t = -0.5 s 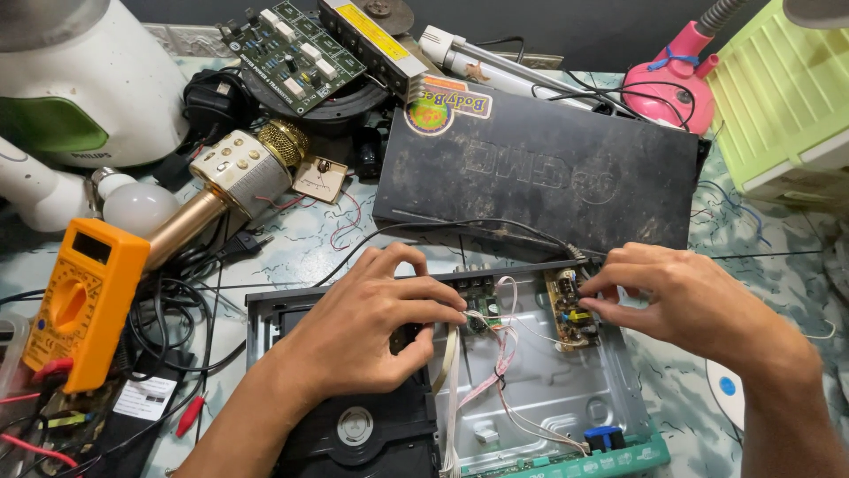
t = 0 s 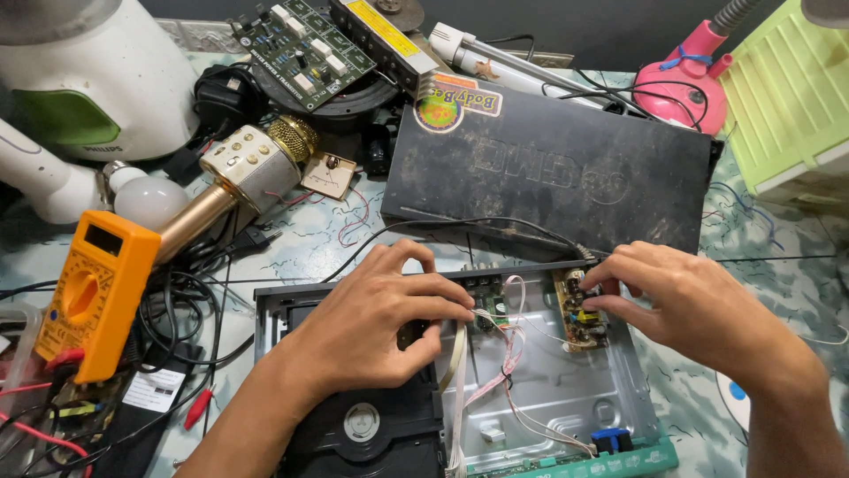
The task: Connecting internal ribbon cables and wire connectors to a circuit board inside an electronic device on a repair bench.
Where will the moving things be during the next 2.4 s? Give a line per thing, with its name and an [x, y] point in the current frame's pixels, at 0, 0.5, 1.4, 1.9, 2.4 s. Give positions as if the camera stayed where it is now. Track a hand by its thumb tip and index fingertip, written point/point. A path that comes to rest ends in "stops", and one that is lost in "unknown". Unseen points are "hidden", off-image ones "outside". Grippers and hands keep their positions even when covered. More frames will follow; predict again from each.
left hand: [440, 331]/[473, 323] [427, 292]/[440, 271] [447, 329]/[455, 312] [450, 332]/[454, 316] [452, 335]/[455, 315]
right hand: [590, 308]/[591, 293] [547, 319]/[534, 300] [548, 304]/[510, 285] [538, 320]/[528, 312] [581, 276]/[561, 257]

